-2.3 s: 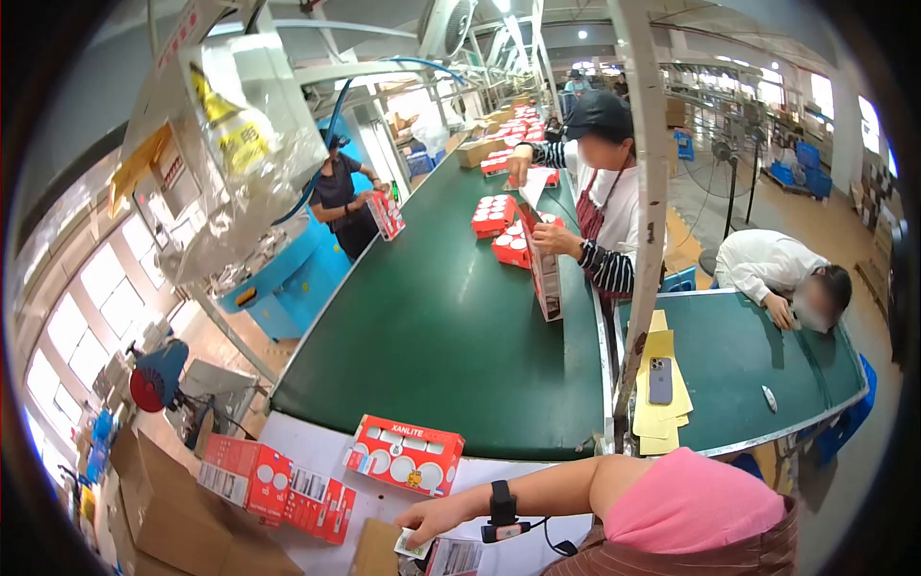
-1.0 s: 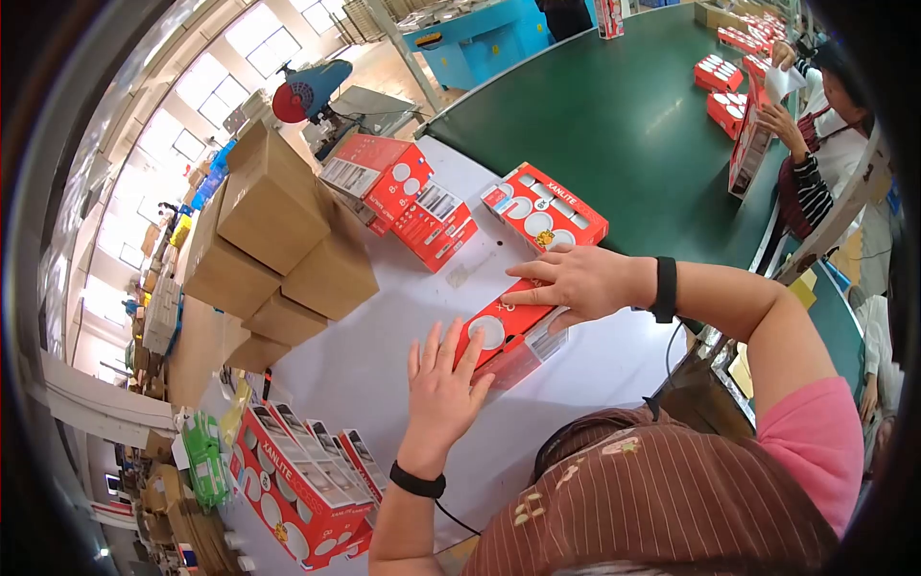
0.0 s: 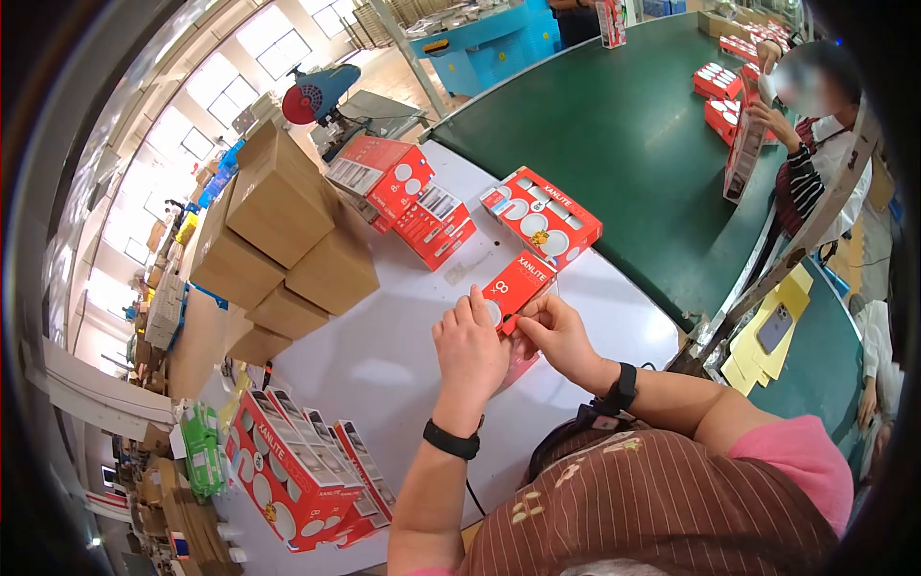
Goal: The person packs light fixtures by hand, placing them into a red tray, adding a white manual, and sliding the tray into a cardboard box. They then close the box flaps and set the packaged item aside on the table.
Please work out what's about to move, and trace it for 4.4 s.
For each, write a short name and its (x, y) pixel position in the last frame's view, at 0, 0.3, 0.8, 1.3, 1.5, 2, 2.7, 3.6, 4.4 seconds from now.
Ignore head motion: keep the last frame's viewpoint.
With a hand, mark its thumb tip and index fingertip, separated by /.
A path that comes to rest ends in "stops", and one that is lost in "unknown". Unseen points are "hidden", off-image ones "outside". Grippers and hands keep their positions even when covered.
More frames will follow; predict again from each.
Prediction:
red Xanlite light box: (514, 305) (516, 301) (514, 301) (514, 304) (521, 311) (537, 318) (464, 378) (459, 392) (390, 427)
red Xanlite light box: (541, 217) (541, 217) (541, 217) (541, 217) (541, 217) (541, 217) (538, 216) (464, 372) (375, 454)
left hand: (503, 338)/(473, 289) (502, 333)/(472, 289) (501, 334)/(470, 291) (509, 333)/(472, 293) (518, 334)/(480, 297) (531, 349)/(501, 307) (507, 446)/(487, 420) (448, 452)/(452, 445) (308, 526)/(285, 524)
right hand: (520, 317)/(527, 319) (510, 315)/(516, 313) (512, 312)/(522, 315) (517, 310)/(524, 315) (543, 293)/(549, 295) (592, 253)/(590, 250) (574, 222)/(578, 216) (504, 366)/(506, 332) (381, 448)/(405, 428)

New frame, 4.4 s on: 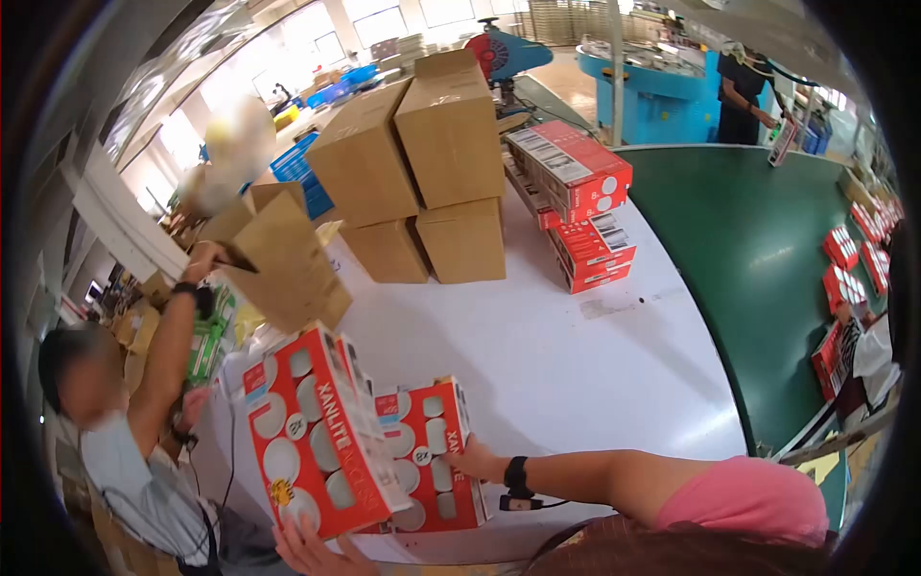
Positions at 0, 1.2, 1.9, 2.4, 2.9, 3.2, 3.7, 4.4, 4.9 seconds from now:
red Xanlite light box: (423, 455) (426, 353) stops
stack of red Xanlite boxes: (576, 199) (576, 199) (579, 197) (575, 198) (592, 177) (590, 177) (594, 184) (588, 181) (618, 202)
left hand: (334, 529)/(301, 515) (457, 447)/(433, 429) (547, 385)/(531, 371) (556, 344)/(543, 332) (552, 300)/(544, 308) (564, 287)/(572, 294) (576, 286)/(582, 293) (572, 237)/(562, 234) (604, 269)/(598, 270)
right hand: (440, 454)/(468, 441) (636, 255)/(648, 248) (614, 244)/(611, 240) (621, 253)/(621, 245) (657, 193)/(651, 176) (596, 155)/(587, 139) (615, 163)/(602, 145) (631, 174)/(619, 185) (665, 200)/(653, 196)

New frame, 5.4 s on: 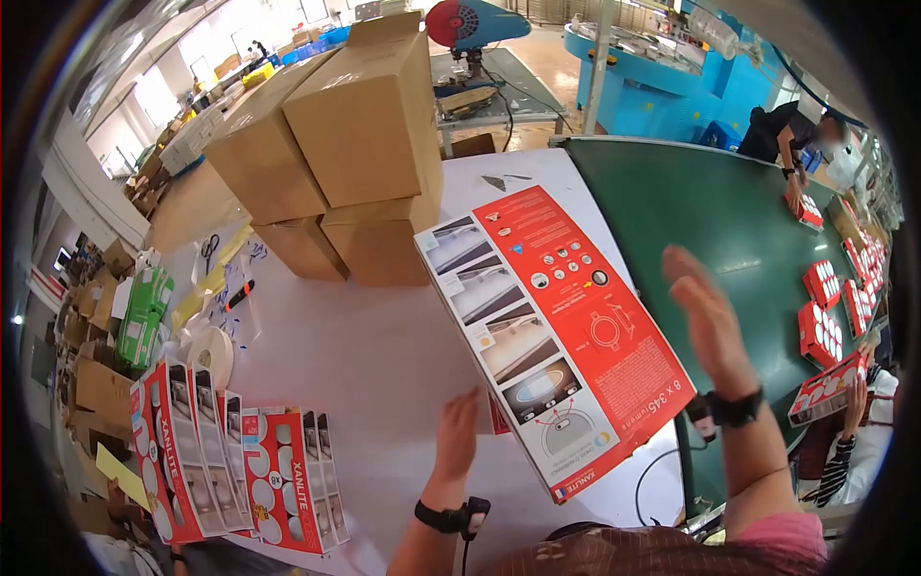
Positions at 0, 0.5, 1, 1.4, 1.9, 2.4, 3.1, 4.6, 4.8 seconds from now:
stack of red Xanlite boxes: (554, 340) (550, 334) (625, 312) (609, 347) (596, 346) (612, 450) (567, 450) (575, 482) (654, 510)
pair of red Xanlite boxes: hidden hidden (539, 320) (542, 335) (536, 340) (533, 461) (464, 459) (578, 461) (679, 505)
left hand: (483, 410)/(470, 387) (485, 372)/(507, 381) (505, 364)/(522, 367) (500, 370)/(501, 368) (527, 370)/(544, 365) (473, 467)/(480, 430) (448, 477)/(460, 440) (642, 522)/(658, 458) (653, 534)/(675, 479)
right hand: (666, 310)/(657, 269) (602, 379)/(579, 313) (716, 318)/(698, 282) (686, 365)/(668, 360) unknown

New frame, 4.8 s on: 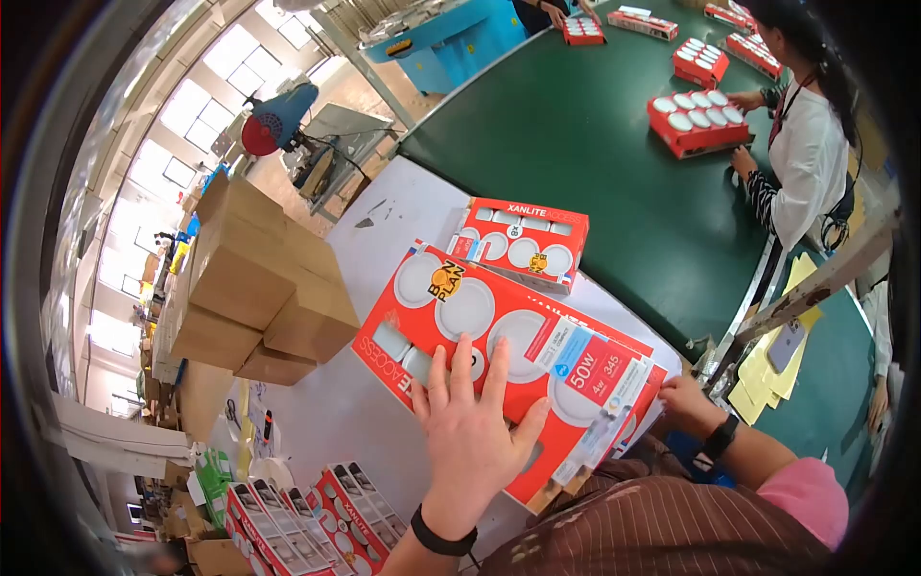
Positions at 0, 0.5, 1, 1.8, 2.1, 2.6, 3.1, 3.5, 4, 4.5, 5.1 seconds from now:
stack of red Xanlite boxes: (532, 382) (497, 428) (497, 428) (497, 428) (497, 428) (497, 428) (504, 385) (531, 388) (526, 386) (541, 389) (446, 391)
pair of red Xanlite boxes: (497, 367) (480, 384) (346, 474) (375, 557) (353, 562) (334, 541) stops
left hand: (531, 404)/(492, 346) (445, 418)/(468, 397) (345, 513)/(352, 470) (436, 548)/(428, 538) (389, 563)/(381, 547) (344, 542)/(345, 522) (468, 442)/(479, 422) (495, 415)/(520, 399) (491, 411)/(504, 390) (504, 432)/(517, 411) (441, 465)/(444, 432)
right hand: (661, 392)/(656, 393) (572, 364)/(562, 338) (442, 459)/(411, 411) (345, 525)/(335, 527) (322, 538)/(319, 537) (304, 444)/(286, 443) (579, 298)/(572, 311) (553, 354)/(549, 343) (556, 358)/(559, 346) (607, 341)/(597, 339) (530, 323)/(501, 331)

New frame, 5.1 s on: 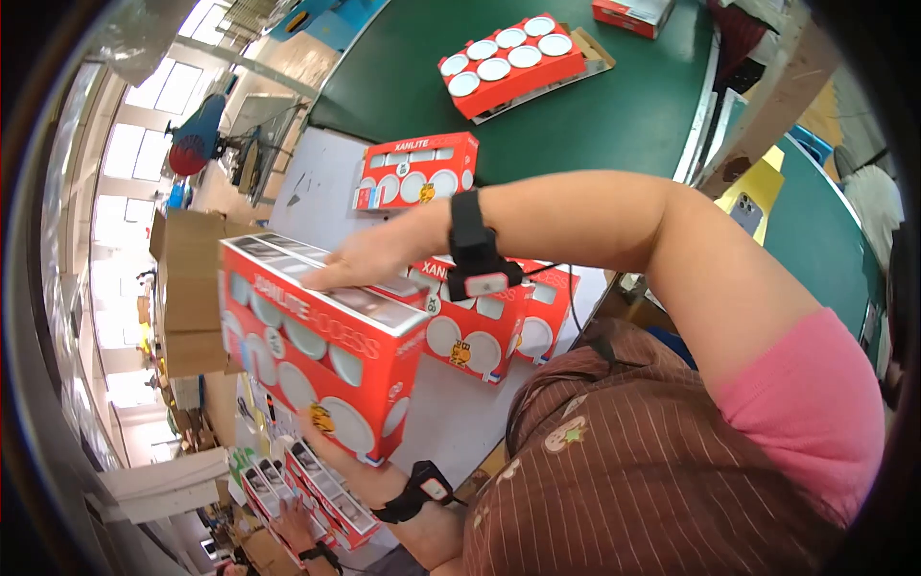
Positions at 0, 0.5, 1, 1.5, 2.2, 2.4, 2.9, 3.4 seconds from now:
stack of red Xanlite boxes: (328, 343) (370, 335) (424, 312) (468, 299) (440, 294) (437, 292) (427, 303) (436, 341)
red Xanlite light box: (416, 173) (416, 173) (416, 173) (416, 173) (411, 176) (407, 170) (360, 140) (447, 293)
left hand: (307, 409)/(318, 380) (347, 401)/(362, 372) (375, 360)/(399, 328) (402, 358)/(417, 331) (467, 331)/(421, 305) (465, 330)/(421, 305) (456, 337)/(405, 311) (401, 340)/(353, 327)
right hand: (302, 284)/(332, 285) (355, 275)/(372, 281) (434, 255)/(431, 278) (457, 202)/(459, 203) (433, 152)/(436, 140) (413, 133)/(413, 122) (395, 98)/(394, 90) (474, 271)/(453, 232)

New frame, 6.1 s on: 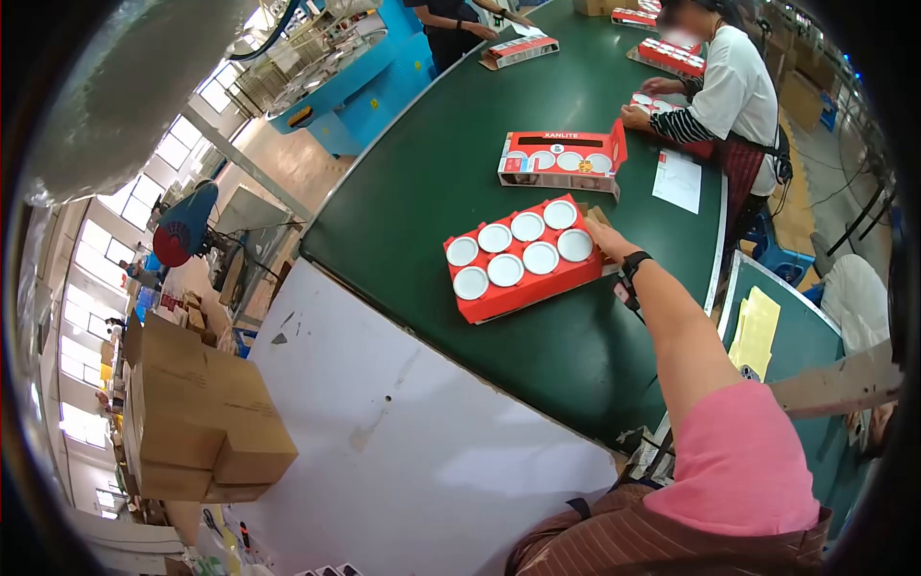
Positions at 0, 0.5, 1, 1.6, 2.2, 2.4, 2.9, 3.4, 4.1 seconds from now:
red tray of eight white lights: hidden hidden hidden outside outside outside (347, 479) (338, 482) (365, 567)

